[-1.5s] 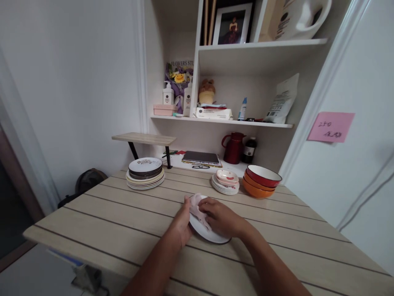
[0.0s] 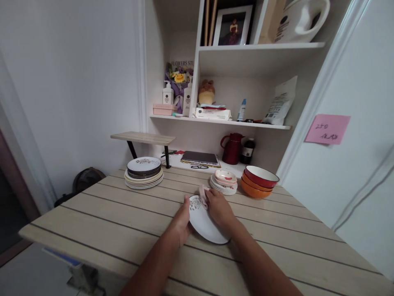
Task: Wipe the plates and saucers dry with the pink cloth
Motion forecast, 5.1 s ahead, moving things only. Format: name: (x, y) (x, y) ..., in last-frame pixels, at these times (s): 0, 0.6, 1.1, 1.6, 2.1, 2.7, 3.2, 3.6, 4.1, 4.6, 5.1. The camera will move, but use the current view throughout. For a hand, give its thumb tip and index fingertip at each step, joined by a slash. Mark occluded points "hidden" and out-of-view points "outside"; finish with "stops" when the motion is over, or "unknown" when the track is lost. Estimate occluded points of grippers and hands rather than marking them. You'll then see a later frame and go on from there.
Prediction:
pink cloth: (204, 196) (209, 225) (195, 203) (208, 203) (191, 206) (203, 197) (210, 229) (204, 207) (203, 211) (206, 210) (195, 206)
right hand: (209, 202)/(203, 194) (222, 229)/(207, 227) (199, 203)/(194, 202) (214, 212)/(210, 206) (196, 214)/(185, 200) (209, 203)/(202, 191) (222, 232)/(201, 224) (212, 205)/(204, 195) (212, 221)/(202, 214) (215, 219)/(206, 193) (202, 208)/(193, 200)

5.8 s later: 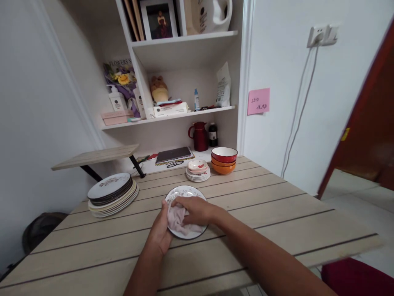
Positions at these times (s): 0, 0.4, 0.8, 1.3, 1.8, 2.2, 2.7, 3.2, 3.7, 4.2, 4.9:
white floral plate with dark rim: (187, 212) (190, 214) (190, 215) (191, 216) (190, 218) (192, 219) (192, 219) (200, 229) stops
pink cloth: (179, 220) (193, 204) (183, 224) (199, 208) (178, 206) (196, 219) (183, 198) (202, 208) (191, 205) (188, 214) (186, 203)
left hand: (170, 200)/(181, 198) (171, 201)/(182, 201) (171, 201)/(184, 201) (170, 202)/(183, 203) (171, 201)/(183, 202) (172, 201)/(183, 202) (171, 201)/(184, 203) (176, 203)/(191, 211) (176, 202)/(189, 210) stops
right hand: (184, 226)/(172, 208) (195, 203)/(189, 196) (186, 224)/(178, 218) (205, 206)/(197, 203) (188, 208)/(173, 192) (203, 216)/(192, 216) (192, 199)/(182, 191) (211, 204)/(202, 204) (202, 207)/(188, 197) (193, 219)/(189, 212) (192, 205)/(184, 203)

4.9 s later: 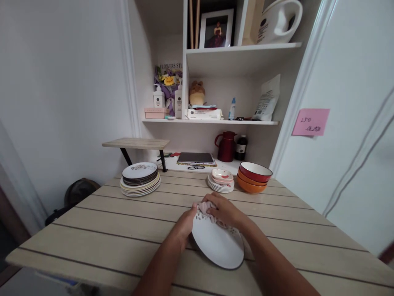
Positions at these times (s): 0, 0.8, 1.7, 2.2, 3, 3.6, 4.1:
white floral plate with dark rim: (217, 237) (222, 245) (219, 244) (203, 210) (196, 207) (205, 215) (199, 209)
pink cloth: (206, 208) (208, 213) (212, 212) (212, 214) (200, 212) (204, 196) (197, 202)
left hand: (198, 204)/(209, 214) (202, 207)/(210, 219) (204, 208)/(211, 215) (193, 203)/(193, 197) (186, 201)/(186, 195) (193, 203)/(196, 201) (190, 203)/(191, 197)
right hand: (212, 211)/(204, 207) (216, 215)/(204, 208) (218, 218)/(206, 205) (219, 217)/(208, 212) (208, 218)/(201, 212) (210, 201)/(201, 196) (198, 211)/(194, 201)

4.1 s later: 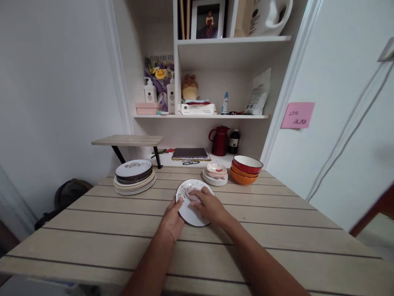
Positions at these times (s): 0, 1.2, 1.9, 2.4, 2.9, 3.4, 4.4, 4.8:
white floral plate with dark rim: (195, 202) (208, 214) (193, 199) (198, 202) (195, 201) (207, 203) (194, 202) (200, 204)
pink cloth: (193, 196) (189, 198) (205, 202) (189, 192) (196, 213) (209, 192) (193, 200) (188, 197)
left hand: (186, 198)/(186, 191) (198, 206)/(196, 197) (185, 196)/(181, 189) (187, 196)/(188, 190) (182, 194)/(185, 190) (182, 196)/(187, 192) (189, 203)/(185, 190) (189, 197)/(189, 190)
right hand: (194, 204)/(190, 195) (194, 200)/(189, 197) (212, 206)/(208, 201) (198, 196)/(193, 191) (204, 220)/(198, 215) (214, 196)/(210, 190) (202, 206)/(195, 200) (197, 202)/(188, 195)

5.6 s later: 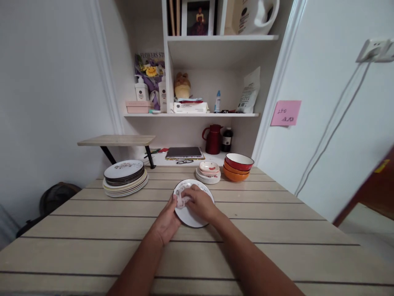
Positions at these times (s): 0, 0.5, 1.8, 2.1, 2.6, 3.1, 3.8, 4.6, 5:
pink cloth: (182, 200) (189, 187) (192, 190) (187, 207) (191, 188) (196, 210) (184, 189) (182, 199) (198, 195)
right hand: (189, 202)/(181, 198) (194, 193)/(192, 186) (197, 197)/(192, 188) (193, 214)/(184, 209) (194, 197)/(191, 186) (202, 221)/(195, 218) (192, 204)/(181, 190) (189, 203)/(181, 200) (207, 199)/(200, 194)

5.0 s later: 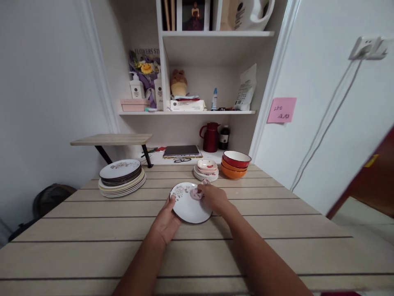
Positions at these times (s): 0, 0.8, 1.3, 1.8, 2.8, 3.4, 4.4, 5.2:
pink cloth: (196, 193) (195, 187) (189, 211) (197, 192) (196, 195) (186, 196) (194, 195) (182, 188)
left hand: (178, 196)/(180, 190) (178, 195)/(188, 194) (176, 195)/(187, 194) (175, 195)/(186, 194) (170, 193)/(184, 192) (184, 204)/(180, 190) (183, 206)/(179, 190) (185, 208)/(182, 191)
right hand: (205, 197)/(198, 193) (202, 192)/(196, 187) (187, 214)/(181, 207) (198, 196)/(200, 194) (200, 200)/(199, 195) (193, 204)/(190, 202) (197, 184)/(199, 175) (183, 192)/(180, 181)

